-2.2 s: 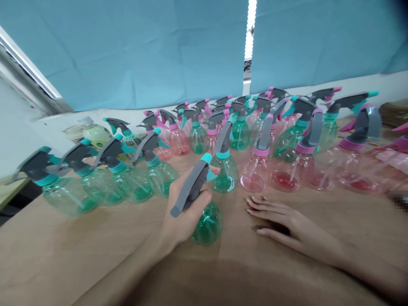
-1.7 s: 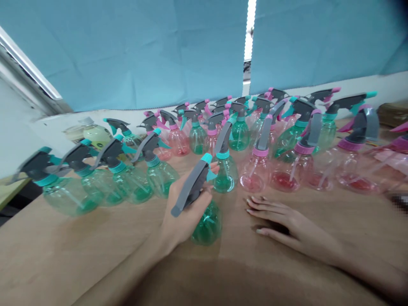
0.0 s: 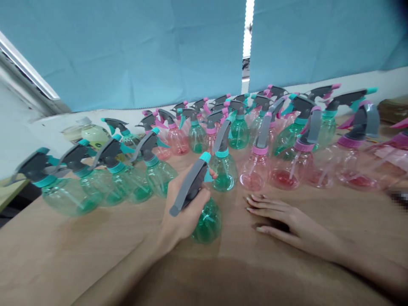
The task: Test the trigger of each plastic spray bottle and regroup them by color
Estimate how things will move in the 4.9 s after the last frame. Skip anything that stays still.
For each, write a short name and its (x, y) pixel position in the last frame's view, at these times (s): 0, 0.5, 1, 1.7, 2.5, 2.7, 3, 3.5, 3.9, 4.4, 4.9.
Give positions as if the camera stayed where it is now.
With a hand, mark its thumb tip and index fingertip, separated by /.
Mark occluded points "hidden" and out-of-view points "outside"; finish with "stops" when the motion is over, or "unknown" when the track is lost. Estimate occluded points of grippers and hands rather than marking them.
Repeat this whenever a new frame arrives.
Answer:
left hand: (206, 190)/(215, 182) (205, 190)/(212, 181) (209, 189)/(215, 170) (207, 191)/(217, 174) (207, 191)/(216, 177) (206, 190)/(214, 178) (209, 190)/(214, 183) unknown
right hand: (259, 230)/(245, 209) (259, 230)/(245, 209) (260, 231)/(245, 209) (260, 231)/(245, 209) (260, 231)/(245, 209) (261, 230)/(245, 209) (260, 231)/(245, 209) (260, 231)/(245, 209) (260, 231)/(245, 209) (259, 231)/(245, 210) (252, 213)/(242, 202)

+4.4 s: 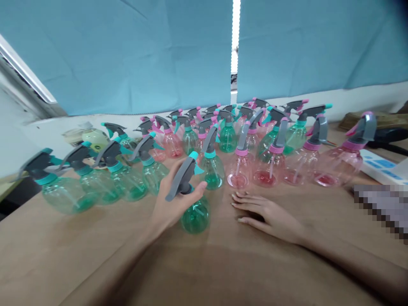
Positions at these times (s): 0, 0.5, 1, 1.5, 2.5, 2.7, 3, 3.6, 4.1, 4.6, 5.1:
green spray bottle: (193, 203) (191, 204) (187, 179) (184, 170) (182, 165) stops
green spray bottle: (212, 163) (212, 163) (212, 163) (211, 162) (211, 168) (210, 176) (205, 215) (204, 218) (204, 209) stops
left hand: (204, 182)/(197, 162) (194, 196)/(186, 185) (189, 173)/(184, 171) (184, 164)/(181, 163) (179, 172)/(172, 155) (187, 190)/(180, 170) (216, 211)/(205, 177) (208, 193)/(215, 172) (206, 186)/(215, 174) (207, 190)/(211, 184) (209, 189)/(216, 169)
right hand: (241, 222)/(231, 205) (235, 207)/(228, 198) (215, 174)/(219, 151) (207, 169)/(215, 148) (209, 181)/(211, 153) (207, 191)/(210, 162) (201, 240)/(203, 200) (206, 256)/(206, 201) (234, 250)/(222, 206) (234, 248)/(222, 206) unknown

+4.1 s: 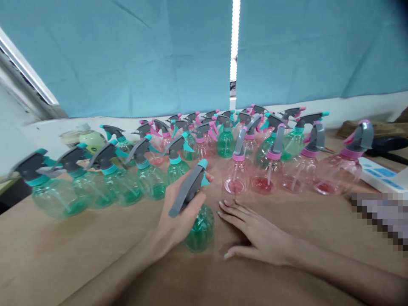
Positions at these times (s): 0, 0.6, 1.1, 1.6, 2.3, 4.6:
green spray bottle: (198, 217) (196, 217) (197, 214) (195, 211) (191, 209) (193, 213)
left hand: (201, 192)/(211, 180) (202, 196)/(206, 190) (203, 195)/(211, 175) (201, 194)/(209, 173) (199, 191)/(206, 176) (203, 201)/(214, 173)

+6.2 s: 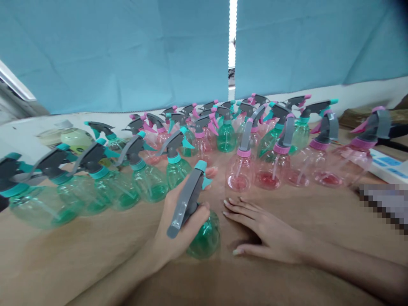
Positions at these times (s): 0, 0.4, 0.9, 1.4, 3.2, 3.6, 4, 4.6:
left hand: (207, 202)/(213, 171) (207, 202)/(209, 169) (208, 205)/(215, 171) (207, 205)/(217, 172) (208, 208)/(223, 171) (208, 209)/(222, 179) (207, 212)/(223, 177) (211, 210)/(223, 182)

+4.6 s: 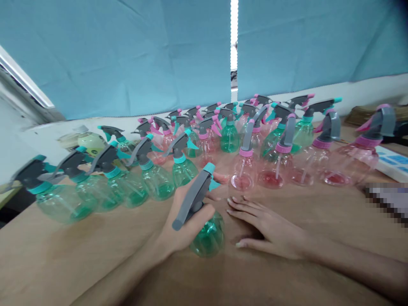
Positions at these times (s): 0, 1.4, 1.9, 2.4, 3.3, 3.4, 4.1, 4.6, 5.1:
green spray bottle: (204, 221) (205, 222) (206, 223) (215, 179) (213, 164) stops
pink spray bottle: (244, 164) (244, 164) (244, 164) (244, 164) (244, 164) (244, 164) (247, 161) (255, 178) (250, 199)
left hand: (214, 205)/(225, 180) (213, 194)/(212, 191) (216, 207)/(207, 177) (202, 228)/(206, 220) (208, 230)/(208, 211) (211, 228)/(212, 210) (227, 220)/(234, 212) (236, 200)/(234, 197) (231, 210)/(223, 205)

